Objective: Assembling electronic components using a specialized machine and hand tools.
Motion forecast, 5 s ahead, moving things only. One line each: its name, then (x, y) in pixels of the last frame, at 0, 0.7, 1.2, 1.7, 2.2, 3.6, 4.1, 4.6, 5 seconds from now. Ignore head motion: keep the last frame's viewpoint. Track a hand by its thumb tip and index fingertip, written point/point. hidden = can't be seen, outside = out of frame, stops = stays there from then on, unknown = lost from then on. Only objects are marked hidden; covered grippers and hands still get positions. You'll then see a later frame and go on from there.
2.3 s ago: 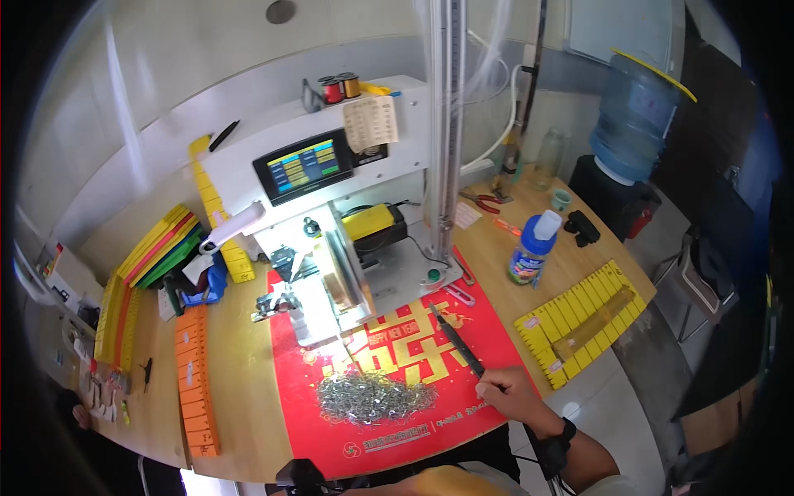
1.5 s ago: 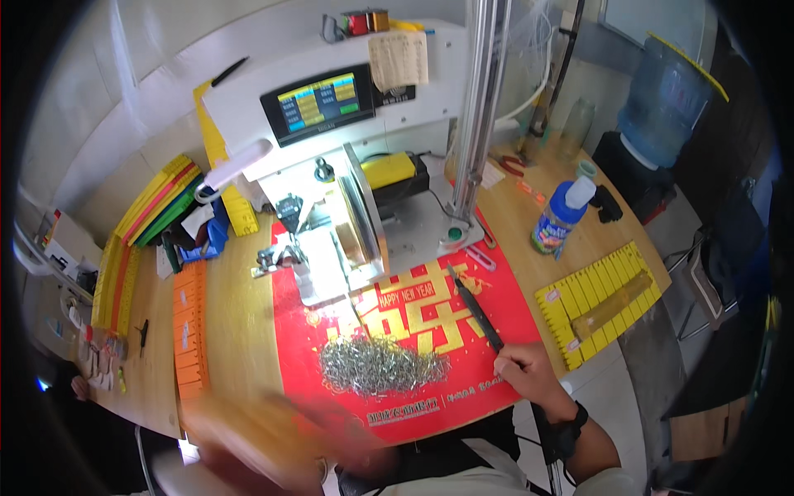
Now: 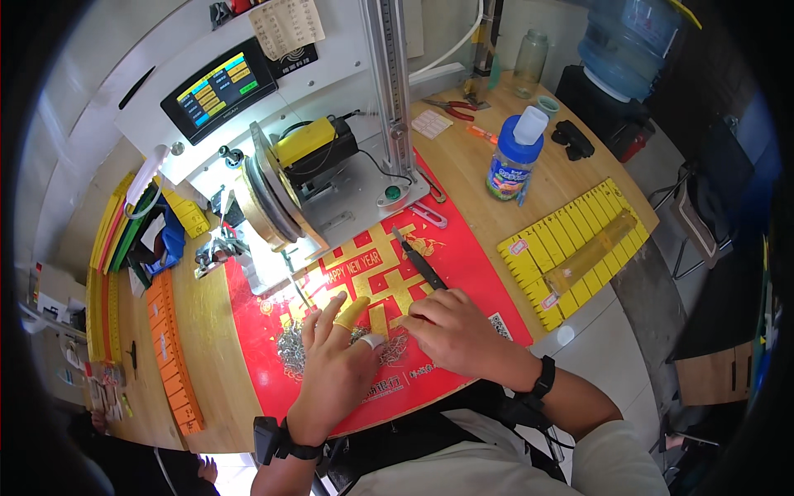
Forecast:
left hand: (375, 352)/(377, 341) (388, 327)/(388, 320) (227, 281)/(227, 274) (186, 238)/(188, 233) (191, 244)/(194, 241) (243, 290)/(234, 291) (233, 290)/(228, 280) (258, 268)/(258, 274) (194, 267)/(201, 274)
right hand: (419, 337)/(408, 323) (423, 334)/(415, 322) (416, 336)/(395, 329) (258, 238)/(252, 249) (273, 313)/(274, 300) (239, 239)/(243, 245) (288, 337)/(303, 333) (281, 340)/(302, 335) (288, 346)/(304, 343)

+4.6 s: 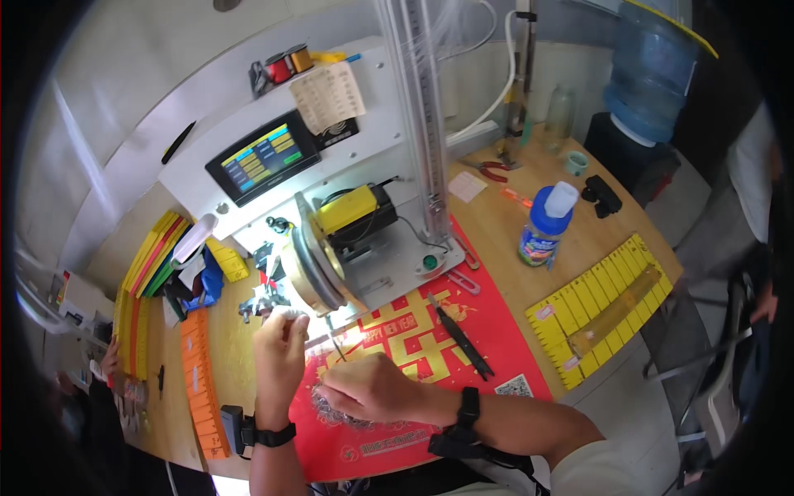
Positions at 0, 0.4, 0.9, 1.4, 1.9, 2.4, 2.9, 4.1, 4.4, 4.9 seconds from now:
left hand: (305, 320)/(304, 325) (242, 312)/(248, 319) (236, 304)/(233, 296) (278, 289)/(291, 277) (280, 355)/(279, 354) (274, 283)/(281, 272) (283, 330)/(283, 328) (313, 310)/(312, 300) (285, 307)/(283, 312) (266, 294)/(262, 298)
right hand: (324, 389)/(344, 386) (330, 395)/(345, 393) (277, 334)/(281, 331) (294, 293)/(294, 292) (292, 308)/(288, 314) (287, 278)/(285, 277) (295, 298)/(289, 308) (308, 322)/(305, 325) (300, 322)/(296, 325) (302, 288)/(298, 288)

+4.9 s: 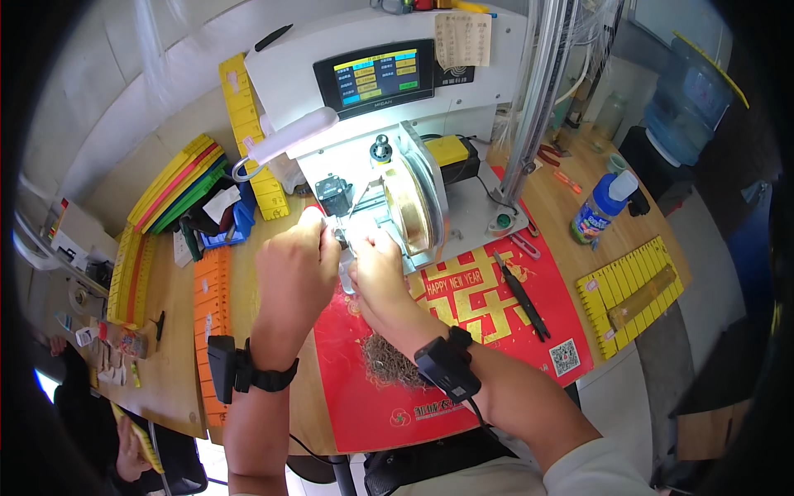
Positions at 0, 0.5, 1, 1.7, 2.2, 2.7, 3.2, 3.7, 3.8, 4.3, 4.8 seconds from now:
left hand: (329, 232)/(321, 237) (325, 237)/(317, 240) (335, 221)/(341, 202) (311, 244)/(308, 234) (312, 233)/(312, 227) (326, 235)/(322, 229) (322, 237)/(318, 230) (348, 265)/(354, 251) (348, 266)/(353, 250) (333, 257)/(330, 234) (321, 238)/(319, 225)
right hand: (355, 235)/(349, 235) (345, 211)/(342, 206) (338, 212)/(332, 204) (352, 251)/(352, 256) (362, 246)/(356, 251) (361, 250)/(356, 255) (366, 273)/(362, 278) (360, 271)/(356, 274) (360, 273)/(356, 276) (362, 272)/(359, 280) (370, 269)/(367, 276)

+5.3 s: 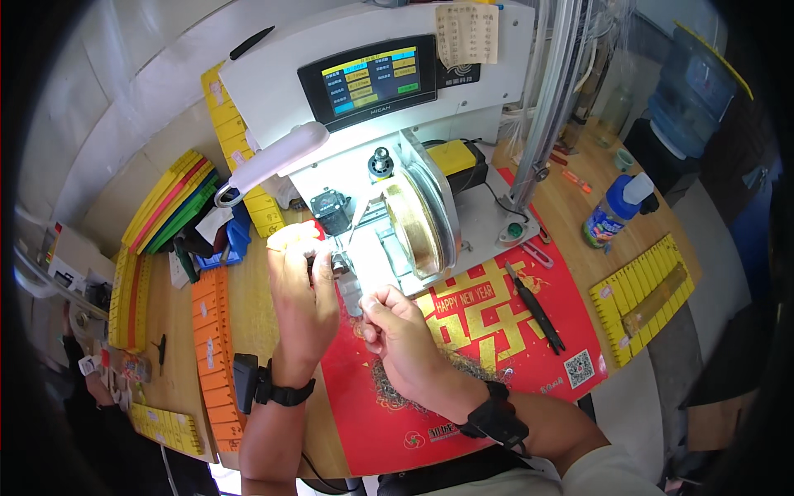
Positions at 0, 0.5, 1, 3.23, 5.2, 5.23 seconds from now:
black tweezers with metal tip: (535, 308) (535, 308) (535, 308) (516, 289) (533, 307) (533, 307)
left hand: (321, 255)/(322, 248) (320, 254)/(316, 245) (320, 253)/(313, 249) (349, 269)/(354, 259) (357, 283)/(357, 263) (355, 282)/(356, 263)
right hand: (366, 299)/(365, 306) (338, 284)/(332, 289) (325, 287)/(316, 286) (509, 327)/(498, 311) (365, 290)/(359, 297) (366, 290)/(360, 296)

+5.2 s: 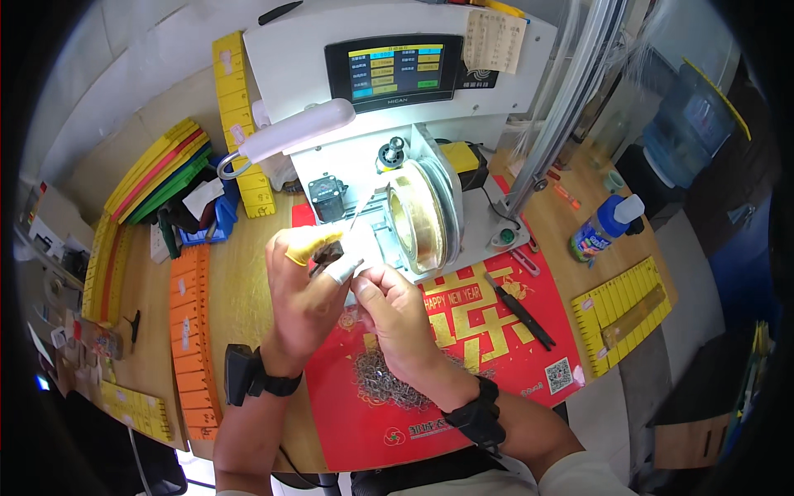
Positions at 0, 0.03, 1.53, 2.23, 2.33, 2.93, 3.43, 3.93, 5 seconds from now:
left hand: (350, 273)/(355, 252) (349, 272)/(354, 252) (319, 239)/(317, 229) (316, 240)/(315, 234) (317, 241)/(316, 233) (318, 241)/(316, 232) (322, 252)/(317, 247) (329, 261)/(320, 254) (317, 248)/(313, 242)
right hand: (358, 281)/(350, 287) (359, 280)/(351, 287) (392, 279)/(387, 286) (368, 291)/(368, 296) (368, 293)/(367, 298) (356, 301)/(353, 304) (328, 293)/(322, 300) (320, 289)/(310, 292) (549, 341)/(555, 327)

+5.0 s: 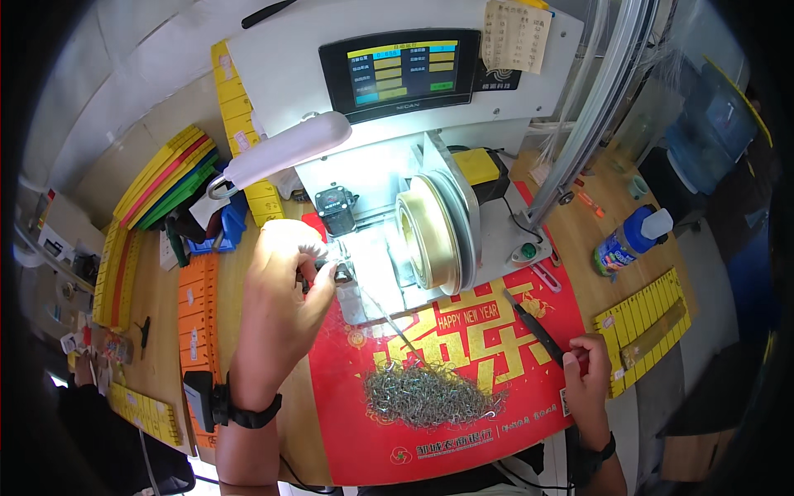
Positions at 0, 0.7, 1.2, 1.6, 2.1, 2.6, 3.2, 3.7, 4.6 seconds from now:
left hand: (324, 268)/(320, 263) (317, 267)/(322, 264) (323, 264)/(322, 245) (327, 264)/(322, 247) (293, 273)/(292, 266) (332, 270)/(330, 257) (336, 269)/(331, 256) (332, 267)/(330, 253) (325, 267)/(326, 256)
right hand: (568, 360)/(574, 346) (544, 354)/(555, 343) (545, 349)/(555, 341) (547, 346)/(555, 336) (505, 379)/(506, 363) (392, 279)/(376, 264) (379, 254)/(374, 266) (378, 254)/(374, 263) (561, 369)/(572, 356)

